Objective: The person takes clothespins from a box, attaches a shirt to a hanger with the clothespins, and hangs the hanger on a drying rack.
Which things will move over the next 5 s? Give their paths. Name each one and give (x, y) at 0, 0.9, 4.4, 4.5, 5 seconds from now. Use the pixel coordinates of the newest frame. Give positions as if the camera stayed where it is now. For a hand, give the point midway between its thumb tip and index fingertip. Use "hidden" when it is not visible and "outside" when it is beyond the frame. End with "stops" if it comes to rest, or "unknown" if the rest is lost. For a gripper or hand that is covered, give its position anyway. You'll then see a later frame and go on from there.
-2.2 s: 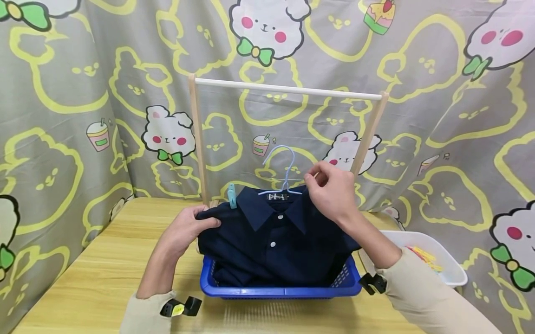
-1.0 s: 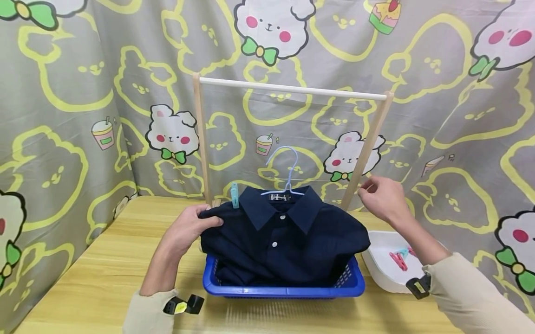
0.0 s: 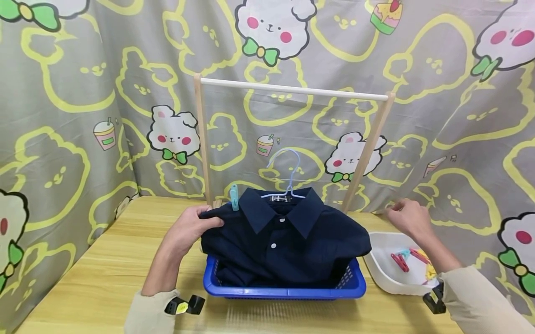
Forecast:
right hand: (395, 214) (404, 242) (400, 259) (400, 259) (398, 251)

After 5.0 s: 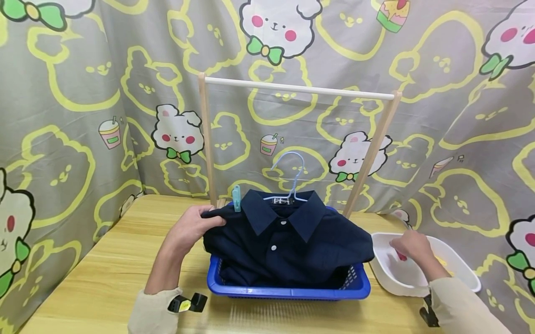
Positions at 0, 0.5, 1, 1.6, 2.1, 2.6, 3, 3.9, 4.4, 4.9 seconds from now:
red clothespin: (401, 254) (394, 244) (386, 231) (372, 219) (360, 205) (352, 198) (345, 196) (335, 204) (334, 206) (333, 209)
right hand: (403, 252) (395, 234) (386, 227) (370, 210) (360, 195) (355, 187) (349, 186) (340, 196) (340, 198) (339, 200)

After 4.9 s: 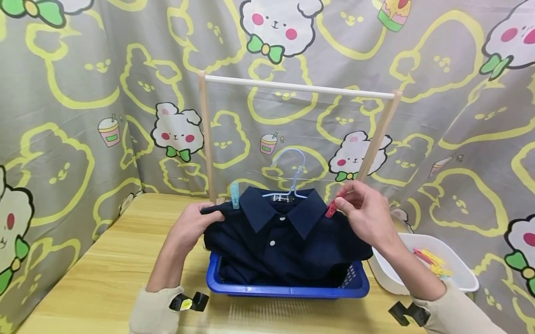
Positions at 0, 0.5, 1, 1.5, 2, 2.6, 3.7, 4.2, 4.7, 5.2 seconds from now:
right hand: (339, 200) (335, 202) (333, 203) (335, 211) (337, 215) (339, 218) (337, 225) stops

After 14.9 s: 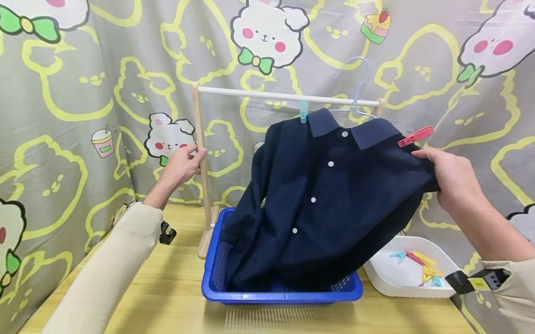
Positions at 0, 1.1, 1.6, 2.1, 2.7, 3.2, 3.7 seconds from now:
left hand: (204, 153) (205, 154) (204, 153) (204, 154) (205, 153) (201, 156) (205, 200)

